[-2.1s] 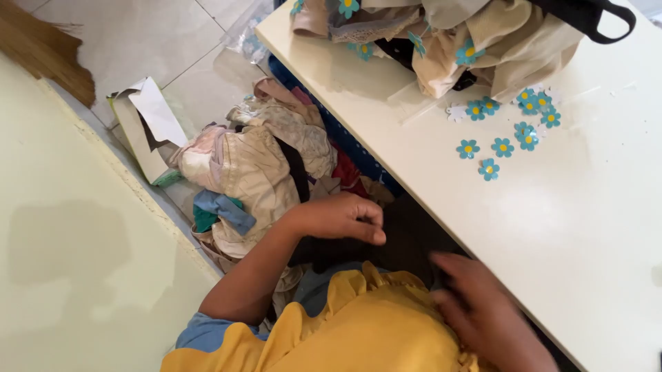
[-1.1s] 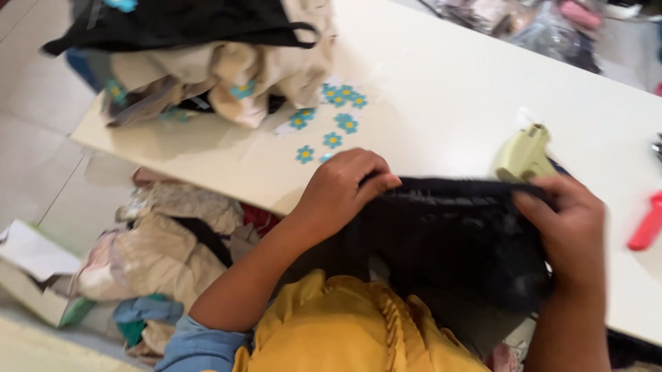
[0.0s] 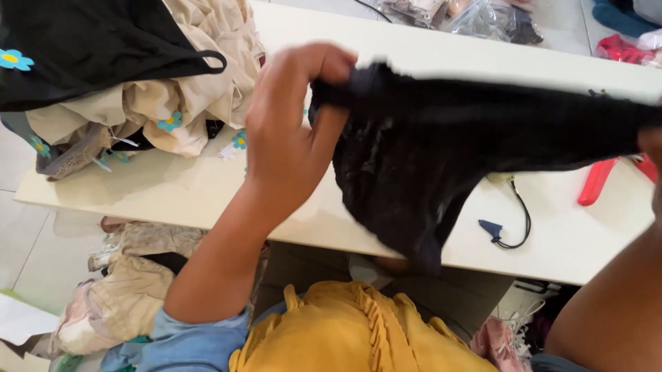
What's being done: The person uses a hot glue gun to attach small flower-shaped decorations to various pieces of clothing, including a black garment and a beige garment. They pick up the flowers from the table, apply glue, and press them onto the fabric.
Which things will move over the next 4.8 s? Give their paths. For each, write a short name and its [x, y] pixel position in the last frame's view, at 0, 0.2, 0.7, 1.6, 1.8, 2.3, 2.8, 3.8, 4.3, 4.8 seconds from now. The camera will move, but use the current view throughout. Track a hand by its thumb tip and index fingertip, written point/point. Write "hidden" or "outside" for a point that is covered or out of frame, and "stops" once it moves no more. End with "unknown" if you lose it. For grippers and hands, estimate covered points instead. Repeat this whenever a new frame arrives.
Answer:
black underwear: [434, 145] [428, 204] [429, 212] [391, 213] [383, 214] [417, 97] [409, 152] [406, 159] [408, 143] [433, 154]
olive green tagging gun: [501, 179] [501, 179] [501, 179] [501, 179] [501, 179] [501, 179] [501, 179] [569, 181] [482, 210] [561, 220]
left hand: [343, 98]/[339, 76] [328, 221]/[328, 218] [323, 255]/[332, 253] [375, 249]/[375, 233] [349, 234]/[361, 221] outside [332, 210]/[339, 199] [337, 211]/[336, 201] [388, 200]/[385, 191] [360, 197]/[365, 184]
right hand: [595, 144]/[615, 119] [496, 252]/[489, 229] [492, 229]/[511, 206] [395, 268]/[380, 242] [417, 231]/[433, 193] [591, 73]/[593, 63] [508, 220]/[492, 193] [569, 210]/[545, 169] [468, 235]/[468, 175] [524, 224]/[546, 186]

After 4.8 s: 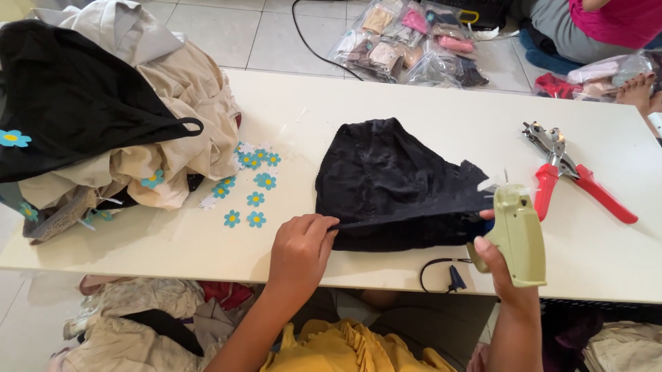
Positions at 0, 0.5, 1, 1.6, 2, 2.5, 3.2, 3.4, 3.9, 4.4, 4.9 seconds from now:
black underwear: [393, 188] [385, 202] [387, 192] [376, 202] [381, 195] [388, 197] [391, 200] [390, 200] [382, 204] [399, 208] [397, 212]
olive green tagging gun: [515, 236] [476, 222] [415, 231] [439, 205] [393, 255] [377, 267] [372, 271] [372, 270] [374, 272] [374, 277] [359, 284]
left hand: [331, 234]/[334, 222] [329, 222]/[334, 225] [336, 225]/[343, 226] [333, 238]/[335, 231] [335, 234]/[338, 234] [335, 238]/[338, 234] [346, 250]/[334, 230] [342, 251]/[340, 233] [347, 267]/[339, 229] [265, 251]/[268, 239] [262, 200]/[259, 188]
right hand: [484, 243]/[496, 206] [458, 232]/[462, 212] [407, 257]/[399, 211] [439, 210]/[425, 197] [431, 280]/[409, 233] [399, 276]/[376, 253] [377, 288]/[363, 250] [370, 291]/[360, 252] [379, 278]/[381, 238] [367, 262]/[385, 248] [362, 266]/[373, 244]

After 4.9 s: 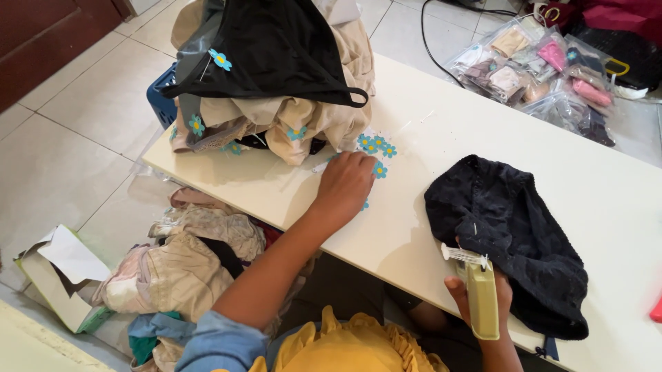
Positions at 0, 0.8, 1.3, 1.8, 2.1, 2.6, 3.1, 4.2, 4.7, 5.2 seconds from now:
black underwear: [507, 238] [510, 235] [509, 234] [508, 234] [508, 233] [515, 227] [506, 220] [514, 213] [504, 210] [506, 211]
olive green tagging gun: [482, 296] [477, 291] [478, 291] [477, 291] [477, 291] [451, 247] [458, 262] [496, 257] [495, 250] [493, 250]
small blue paper flower: [374, 168] [380, 154] [379, 153] [380, 157] [383, 163] [381, 173] [405, 167] [456, 190] [453, 193] [449, 194]
left hand: [370, 176]/[373, 164] [376, 158]/[378, 159] [376, 160]/[386, 145] [380, 167]/[387, 154] [380, 168]/[383, 159] [379, 167]/[380, 166] [398, 170]/[404, 164] [454, 190]/[450, 182] [453, 194]/[450, 188] [445, 195]/[444, 193]
right hand: [447, 275]/[465, 259] [445, 273]/[469, 258] [444, 272]/[471, 257] [446, 272]/[467, 263] [446, 272]/[466, 261] [473, 252]/[472, 222] [421, 260]/[465, 222] [459, 256]/[463, 227] [513, 254]/[461, 237] [509, 252]/[459, 238]

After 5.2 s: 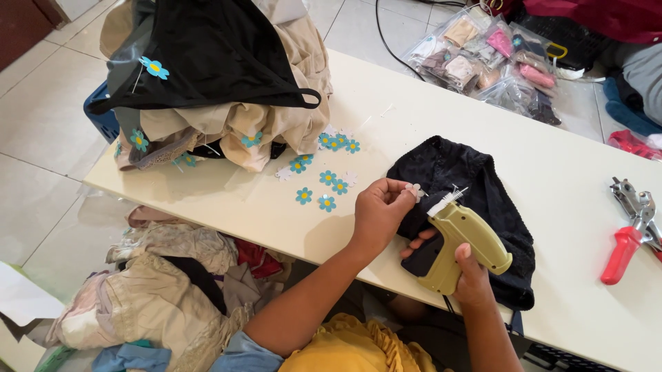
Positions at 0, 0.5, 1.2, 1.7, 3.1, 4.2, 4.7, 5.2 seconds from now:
left hand: [412, 193]/[411, 192] [413, 199]/[414, 197] [412, 194]/[413, 195] [416, 198]/[414, 197] [409, 198]/[409, 197] [417, 200]/[415, 200] [420, 216]/[418, 199] [413, 208]/[416, 197]
right hand: [476, 245]/[429, 235] [475, 245]/[428, 236] [466, 243]/[427, 230] [474, 241]/[427, 236] [471, 239]/[425, 235] [468, 239]/[424, 236] [457, 244]/[445, 232] [473, 240]/[424, 233]

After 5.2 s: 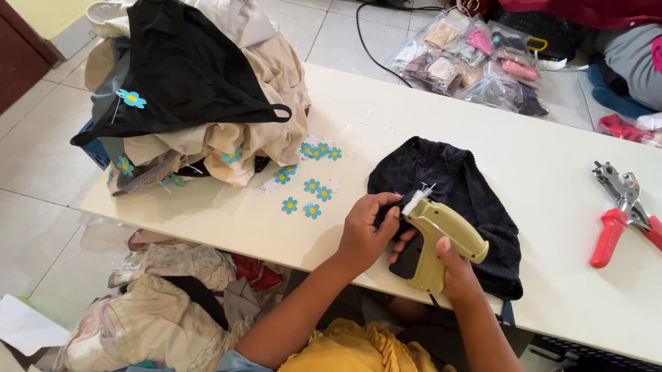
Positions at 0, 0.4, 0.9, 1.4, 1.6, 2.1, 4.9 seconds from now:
black underwear: [453, 200] [454, 202] [453, 203] [453, 203] [449, 199] [447, 214] [201, 64]
olive green tagging gun: [441, 240] [437, 241] [442, 244] [438, 240] [475, 257] [557, 208] hidden
left hand: [393, 210]/[396, 199] [397, 208]/[400, 201] [398, 212]/[403, 205] [386, 205]/[391, 182] [378, 200]/[380, 186] [384, 206]/[377, 176] [230, 275]/[213, 265]
right hand: [453, 237]/[408, 234] [427, 240]/[416, 232] [420, 250]/[403, 240] [413, 246]/[400, 230] [461, 265]/[448, 235] [528, 230]/[559, 203] unknown

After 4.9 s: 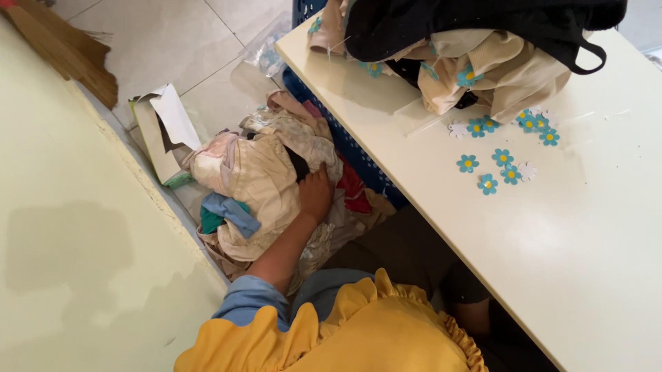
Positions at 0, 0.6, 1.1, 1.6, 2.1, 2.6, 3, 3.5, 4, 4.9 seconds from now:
beige floral underwear: [323, 212] [310, 224] [600, 278] outside [661, 199] outside outside outside outside [658, 268]
left hand: [332, 182]/[323, 164] [330, 187]/[322, 187] outside/[640, 233] outside outside outside outside outside [533, 316]/[571, 332] [525, 294]/[540, 288]

